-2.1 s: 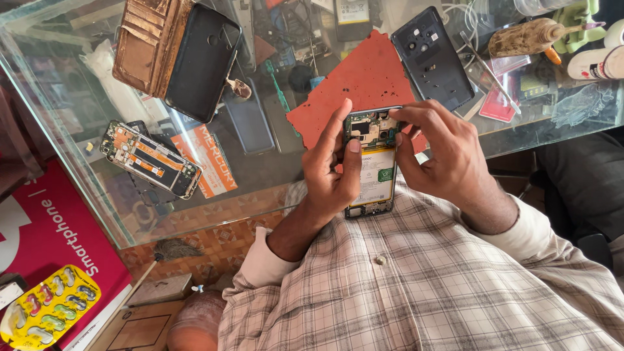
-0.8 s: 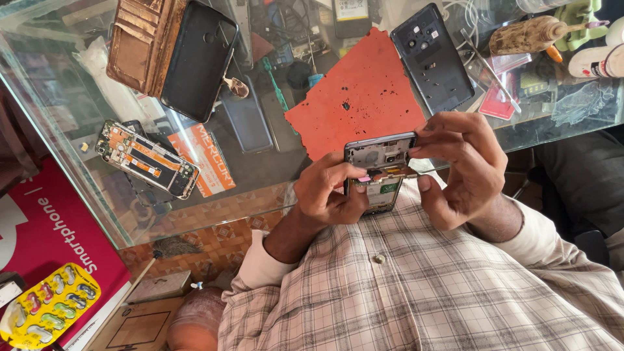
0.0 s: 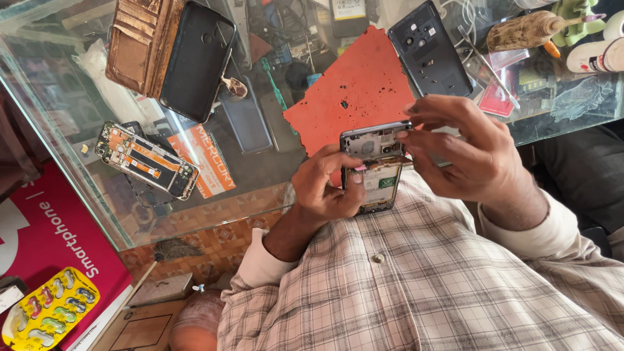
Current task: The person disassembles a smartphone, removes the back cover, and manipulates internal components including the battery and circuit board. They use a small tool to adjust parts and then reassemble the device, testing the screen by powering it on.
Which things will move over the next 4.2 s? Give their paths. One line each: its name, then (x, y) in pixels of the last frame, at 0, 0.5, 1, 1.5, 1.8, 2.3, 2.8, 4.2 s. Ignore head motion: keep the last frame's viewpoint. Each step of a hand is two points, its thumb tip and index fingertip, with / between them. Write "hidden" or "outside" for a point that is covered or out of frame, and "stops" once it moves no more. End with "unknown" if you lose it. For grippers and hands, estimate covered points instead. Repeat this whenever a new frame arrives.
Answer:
opened smartphone with exposed battery: (374, 172) (367, 160) (366, 159) (371, 176) (376, 184) (370, 167) (372, 161) (368, 160)
phone circuit board: (376, 164) (365, 137) (363, 134) (370, 166) (379, 180) (372, 144) (374, 130) (371, 125)
left hand: (353, 166)/(348, 158) (346, 145)/(342, 136) (343, 144)/(339, 133) (344, 163)/(342, 157) (351, 177)/(348, 170) (354, 154)/(348, 139) (354, 144)/(344, 113) (341, 141)/(350, 116)
right hand: (413, 139)/(408, 134) (421, 151)/(430, 149) (415, 185)/(410, 178) (416, 162)/(403, 138) (425, 178)/(410, 162) (409, 164)/(393, 141) (399, 139)/(411, 109) (372, 144)/(384, 98)

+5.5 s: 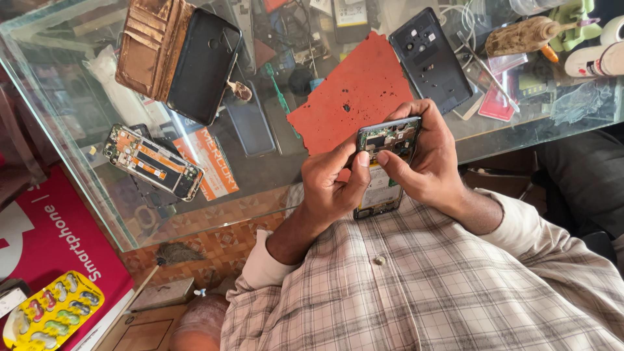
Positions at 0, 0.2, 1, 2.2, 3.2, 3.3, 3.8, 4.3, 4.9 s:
left hand: (363, 154)/(366, 128) (360, 155)/(367, 130) (362, 156)/(369, 132) (373, 152)/(374, 131) (371, 154)/(373, 145) (372, 153)/(372, 144) (368, 156)/(372, 137) (361, 146)/(364, 134) (366, 153)/(368, 143)
right hand: (382, 155)/(395, 120) (379, 153)/(396, 117) (377, 158)/(392, 120) (388, 149)/(396, 118) (382, 154)/(395, 122) (382, 155)/(395, 122) (387, 157)/(398, 124) (407, 144)/(400, 115) (404, 146)/(408, 129)

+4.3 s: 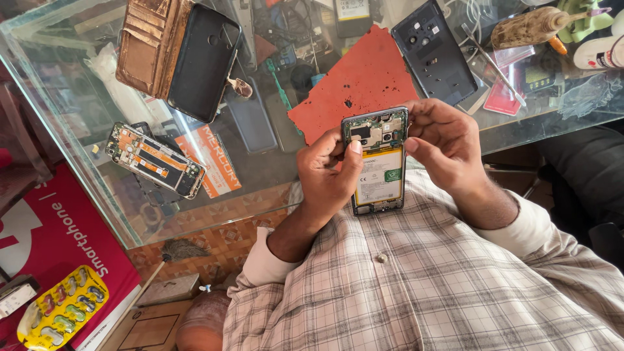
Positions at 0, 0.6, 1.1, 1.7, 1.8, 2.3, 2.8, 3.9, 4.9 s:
opened smartphone with exposed battery: (377, 163) (377, 168) (378, 168) (378, 169) (377, 167) (378, 169) (378, 167) (376, 166) (379, 177)
phone circuit board: (376, 132) (379, 139) (379, 141) (380, 141) (379, 137) (378, 140) (379, 137) (378, 133) (383, 145)
left hand: (359, 143)/(362, 131) (363, 150)/(366, 140) (360, 153)/(363, 144) (363, 153)/(365, 143) (360, 149)/(364, 140) (357, 141)/(364, 140) (361, 139)/(364, 146) (364, 155)/(369, 125) (371, 172)/(357, 114)
right hand: (406, 141)/(399, 111) (402, 143)/(406, 126) (406, 148)/(408, 125) (403, 145)/(407, 126) (405, 142)/(406, 122) (401, 135)/(409, 126) (405, 133)/(411, 129) (407, 129)/(405, 106) (388, 144)/(396, 130)

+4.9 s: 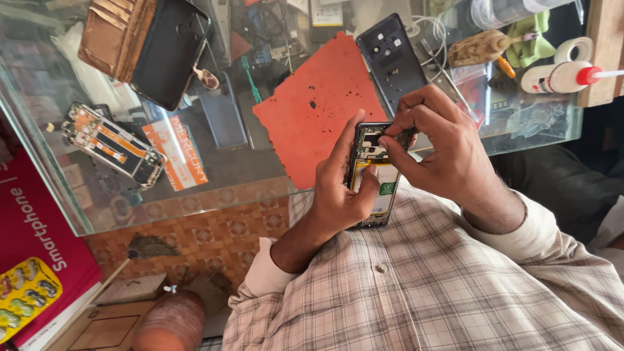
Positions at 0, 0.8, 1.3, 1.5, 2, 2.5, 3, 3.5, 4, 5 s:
opened smartphone with exposed battery: (375, 175) (376, 176) (379, 172) (379, 172) (379, 174) (378, 168) (379, 172) (378, 175) (384, 182) (396, 204)
phone circuit board: (381, 143) (382, 148) (385, 143) (386, 145) (384, 150) (387, 142) (386, 147) (385, 150) (391, 167) hidden
left hand: (367, 170)/(357, 111) (363, 145)/(373, 133) (361, 142)/(371, 135) (364, 147)/(373, 135) (369, 151)/(375, 133) (372, 162)/(365, 108) (375, 166)/(364, 114) (376, 168)/(360, 136) (383, 182)/(371, 158) (393, 239)/(372, 232)
right hand: (386, 142)/(395, 128) (386, 146)/(404, 140) (403, 143)/(403, 122) (403, 143)/(410, 136) (404, 150)/(408, 129) (400, 154)/(398, 129) (396, 156)/(407, 136) (419, 152)/(415, 136) (417, 166)/(426, 152) (422, 217)/(444, 218)

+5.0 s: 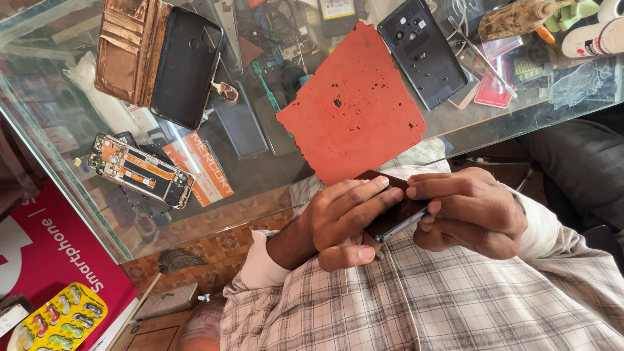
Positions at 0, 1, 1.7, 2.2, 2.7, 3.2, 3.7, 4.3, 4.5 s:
opened smartphone with exposed battery: (388, 203) (374, 171) (376, 173) (374, 167) (357, 159) (348, 157) (355, 164) (360, 166) (363, 168)
phone circuit board: hidden (378, 144) (380, 146) (377, 136) (353, 126) (343, 121) (354, 130) (362, 134) (366, 138)
tiny camera module: hidden hidden hidden hidden hidden hidden (433, 59) (410, 120) (413, 125)
left hand: (388, 238)/(363, 234) (356, 151)/(362, 138) (363, 146)/(368, 140) (352, 144)/(363, 135) (341, 137)/(341, 121) (327, 122)/(333, 119) (341, 133)/(343, 124) (345, 136)/(352, 130) (347, 139)/(355, 135)
right hand: (417, 213)/(440, 212) (405, 136)/(413, 131) (396, 141)/(407, 133) (406, 130)/(402, 126) (440, 120)/(418, 107) (445, 82)/(445, 72) (426, 57)/(434, 49) (414, 117)/(420, 108) (416, 123)/(425, 114)

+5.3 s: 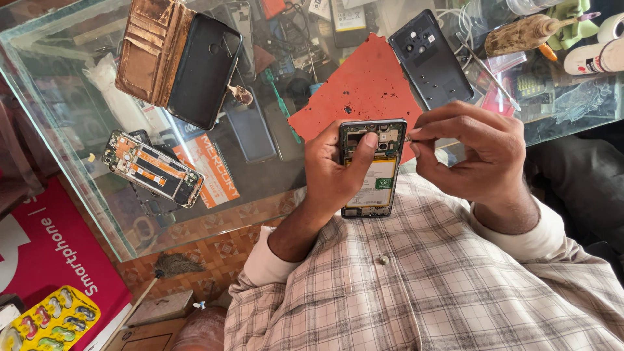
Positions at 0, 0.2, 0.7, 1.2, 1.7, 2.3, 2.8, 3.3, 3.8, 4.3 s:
tiny camera module: (409, 139) (406, 141) (396, 141) (394, 151) (389, 152) (385, 132) (383, 132) (383, 134) (386, 134) hidden
left hand: (371, 137)/(371, 132) (373, 145)/(374, 137) (369, 142)/(370, 134) (371, 144)/(354, 98) (376, 143)/(359, 100) (377, 141)/(369, 108) (381, 141)/(373, 119) (382, 143)/(372, 120) (383, 145)/(375, 119) (376, 148)/(373, 119)
right hand: (415, 141)/(420, 131) (411, 142)/(413, 131) (404, 139)/(402, 132) (404, 148)/(406, 143) (396, 154)/(394, 147) (394, 134)/(395, 124) (392, 136)/(400, 125) (388, 135)/(389, 118) stops

